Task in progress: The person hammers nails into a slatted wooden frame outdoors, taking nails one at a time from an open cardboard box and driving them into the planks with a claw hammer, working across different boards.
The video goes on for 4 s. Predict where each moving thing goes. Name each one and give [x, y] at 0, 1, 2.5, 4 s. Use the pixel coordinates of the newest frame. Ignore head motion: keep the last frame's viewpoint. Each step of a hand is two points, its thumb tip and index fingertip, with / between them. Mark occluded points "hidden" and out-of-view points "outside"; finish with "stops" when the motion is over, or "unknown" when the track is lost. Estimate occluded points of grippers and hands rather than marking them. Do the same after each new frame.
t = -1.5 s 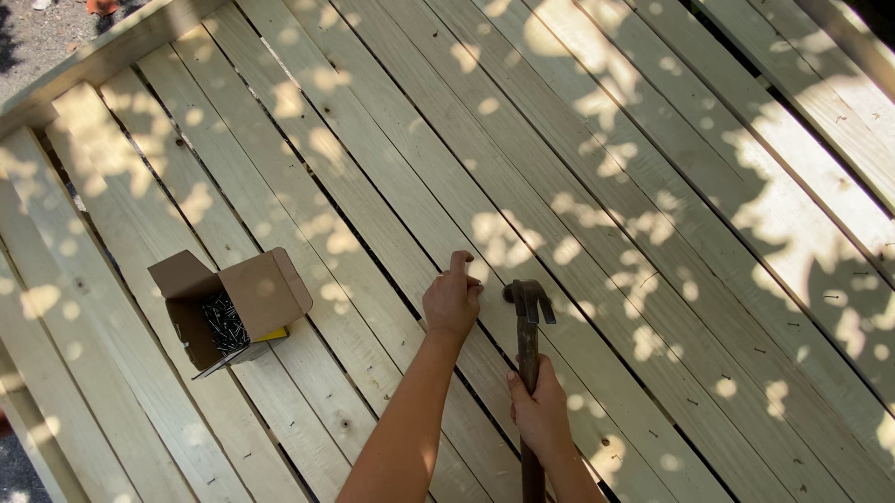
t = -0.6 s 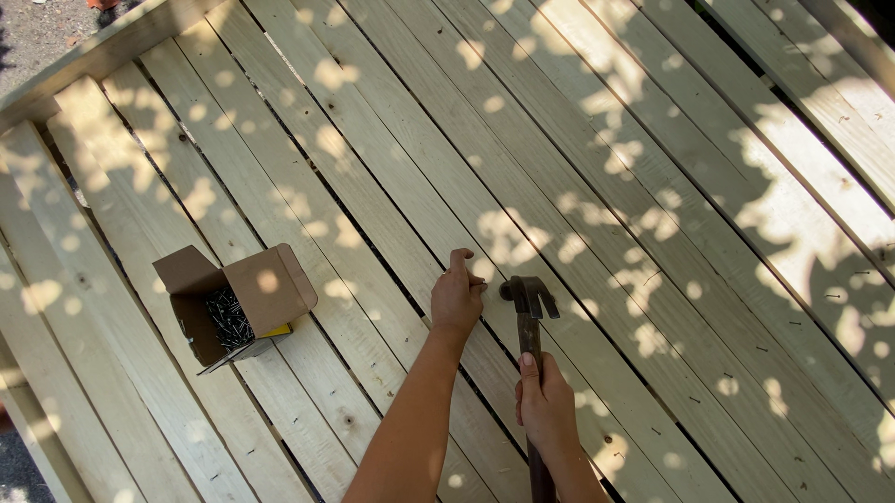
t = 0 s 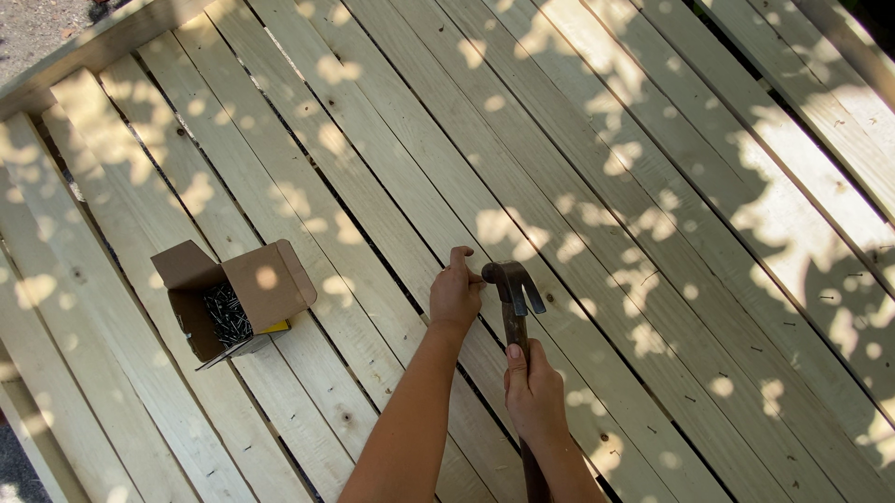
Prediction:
claw hammer with wooden handle: [517, 347] [534, 351] [528, 342] [593, 320]
left hand: [481, 282]/[471, 252] [483, 339]/[451, 269] [491, 332]/[458, 261] [483, 340]/[450, 258]
right hand: [513, 342]/[508, 361] [533, 345]/[518, 366] [525, 339]/[516, 359] [522, 321]/[531, 317]

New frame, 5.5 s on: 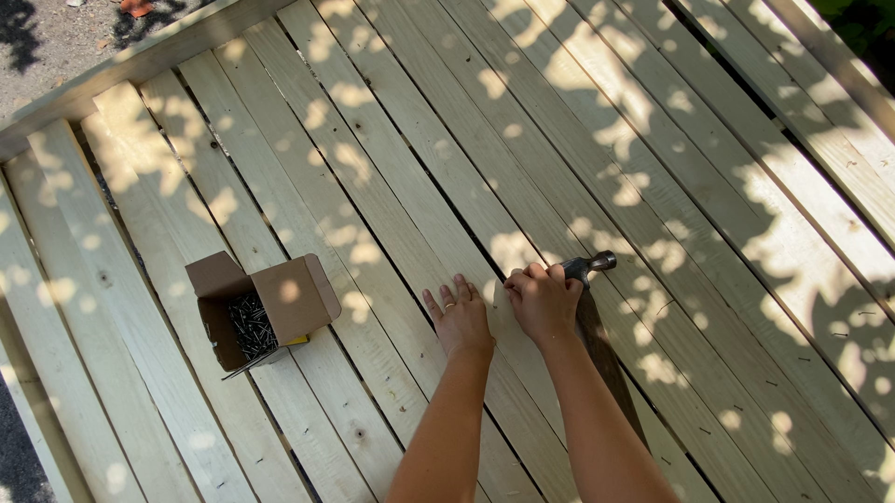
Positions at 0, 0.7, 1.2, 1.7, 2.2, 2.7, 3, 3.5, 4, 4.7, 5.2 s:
claw hammer with wooden handle: [597, 342] [597, 342] [597, 342] [592, 349] [584, 345] [580, 347] [580, 346] [587, 336] [420, 335] [389, 350] [505, 347]
left hand: [484, 343]/[466, 284] [485, 348]/[466, 285] [485, 346]/[467, 281] [482, 348]/[461, 293] [530, 389]/[501, 344] [538, 368]/[514, 322] [535, 381]/[515, 334] [510, 370]/[518, 349] [306, 294]/[306, 280] [290, 309]/[296, 306] [441, 275]/[439, 274]
right hand: [508, 291]/[512, 288] [519, 281]/[522, 284] [542, 322]/[539, 318] [569, 342]/[599, 325] [561, 340]/[591, 323] [556, 341]/[585, 325] [556, 341]/[586, 324] [570, 331]/[598, 326] [403, 324]/[409, 332] [372, 348]/[381, 355] [480, 336]/[488, 342]

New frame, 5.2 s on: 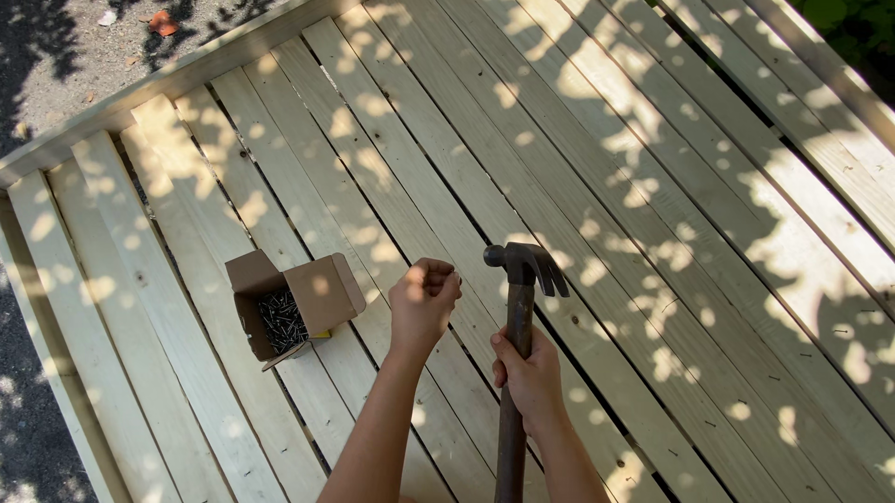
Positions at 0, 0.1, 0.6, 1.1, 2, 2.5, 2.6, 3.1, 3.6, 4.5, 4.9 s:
claw hammer with wooden handle: [517, 342] [549, 346] [575, 372] [566, 372] [568, 355] [560, 349] [555, 348] [568, 350] [557, 343] [565, 360] [568, 360]
small metal nail: [456, 281] [475, 272] [520, 279] [523, 281] [533, 279] [529, 278] [529, 278] [527, 279] [527, 279] [527, 279] hidden
left hand: [454, 275]/[452, 274] [481, 277]/[480, 271] [508, 281]/[507, 282] [502, 277]/[502, 286] [515, 288]/[507, 268] [518, 286]/[509, 267] [515, 287]/[508, 268] [525, 318]/[499, 267] [527, 319]/[502, 269] [504, 347]/[504, 266] [506, 303]/[497, 269]
right hand: [492, 334]/[499, 340] [525, 337]/[531, 343] [553, 358]/[559, 361] [542, 364]/[549, 367] [554, 347]/[550, 364] [547, 341]/[545, 360] [545, 341]/[543, 361] [556, 342]/[549, 362] [547, 328]/[546, 352] [555, 345]/[556, 359] [548, 349]/[571, 358]

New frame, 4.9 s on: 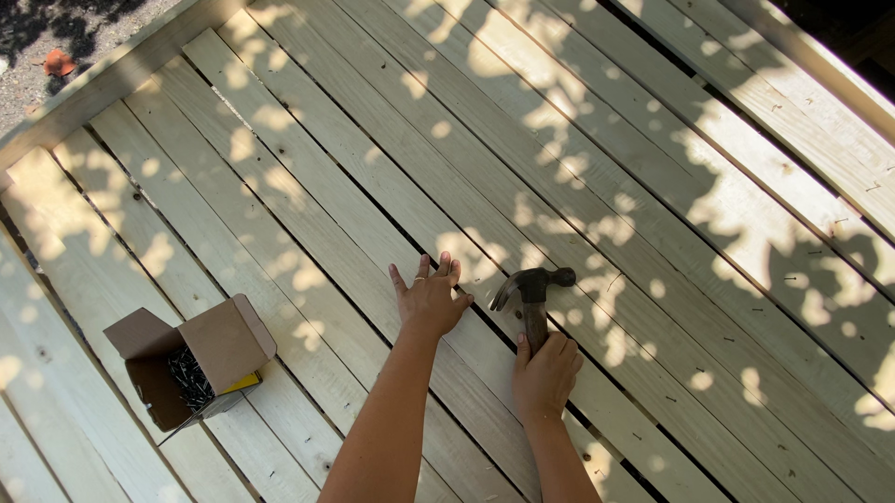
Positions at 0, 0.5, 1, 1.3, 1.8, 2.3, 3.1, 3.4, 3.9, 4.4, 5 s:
claw hammer with wooden handle: [538, 347] [526, 344] [536, 344] [538, 343] [544, 340] [377, 352] [393, 362] [402, 364] [456, 360] [558, 351] [546, 368]
small metal nail: hidden hidden hidden hidden hidden hidden hidden hidden [358, 302] [480, 244] [492, 251]
left hand: [469, 298]/[455, 264] [461, 291]/[450, 263] [483, 280]/[482, 277] [483, 276]/[483, 282] [446, 343]/[448, 328] [247, 332]/[254, 316] [260, 343]/[261, 335] [249, 345]/[246, 332] [374, 291]/[380, 287] [485, 245]/[479, 243] [493, 247]/[492, 249]
right hand: [518, 338]/[543, 343] [508, 336]/[535, 341] [518, 333]/[545, 340] [520, 331]/[547, 338] [522, 328]/[548, 333] [358, 350]/[369, 369] [370, 365]/[381, 376] [378, 368]/[387, 376] [432, 363]/[441, 369] [550, 327]/[542, 339] [533, 346]/[532, 360]

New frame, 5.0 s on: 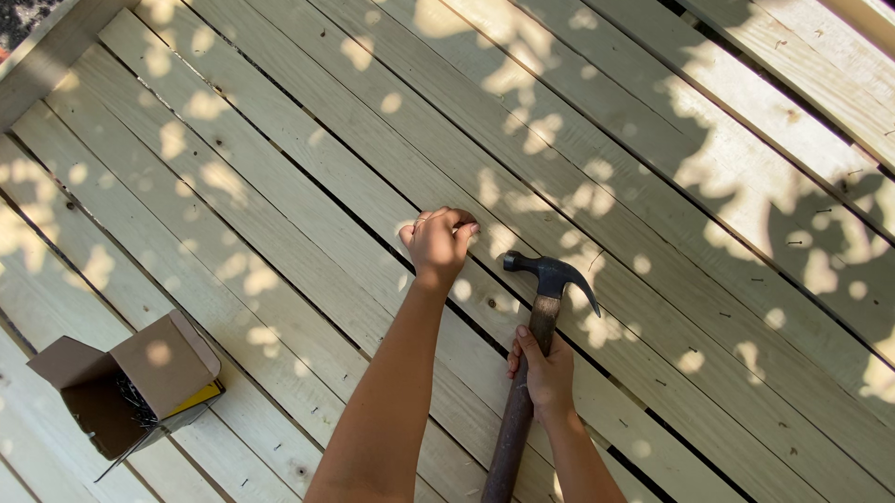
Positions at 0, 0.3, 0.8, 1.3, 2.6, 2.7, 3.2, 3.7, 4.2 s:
claw hammer with wooden handle: [534, 349] [534, 349] [534, 349] [531, 351] [552, 348] [551, 344] [550, 322] [530, 308] [554, 335]
small metal nail: [473, 231] [473, 231] [473, 230] [473, 231] [491, 230] stops
left hand: [473, 227]/[472, 228] [468, 226]/[471, 230] [468, 225]/[472, 228] [475, 227]/[473, 227] [502, 224]/[498, 224] [499, 225]/[497, 226] [494, 231]/[495, 230] [491, 230]/[493, 229] [496, 277]/[457, 225]
right hand: [520, 328]/[520, 342] [519, 326]/[520, 343] [519, 327]/[518, 344] [517, 329]/[516, 343] [539, 321]/[536, 336] [538, 322]/[535, 337] [532, 300]/[540, 324] [512, 293]/[526, 313] [538, 309]/[541, 337]

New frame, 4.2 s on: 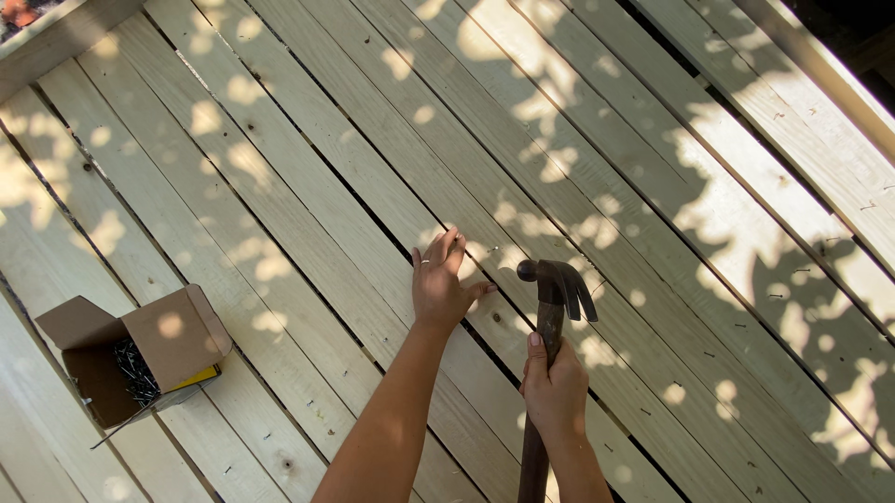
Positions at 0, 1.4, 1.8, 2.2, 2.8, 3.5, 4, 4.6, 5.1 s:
claw hammer with wooden handle: [545, 355] [537, 309] [539, 314] [555, 341] [590, 348] [590, 348] [580, 366] [571, 370] [562, 390]
left hand: [492, 293]/[461, 238] [491, 325]/[466, 234] [493, 325]/[469, 235] [494, 322]/[469, 233] [489, 322]/[461, 228] [479, 315]/[475, 256] [492, 343]/[470, 302] [480, 302]/[474, 279] [469, 250]/[465, 253]
right hand: [532, 328]/[531, 357] [523, 289]/[530, 305] [522, 290]/[529, 309] [538, 324]/[555, 333] [517, 289]/[529, 265] [532, 321]/[553, 284] [585, 369]/[568, 369] [549, 370]/[550, 382] [536, 400]/[537, 404]

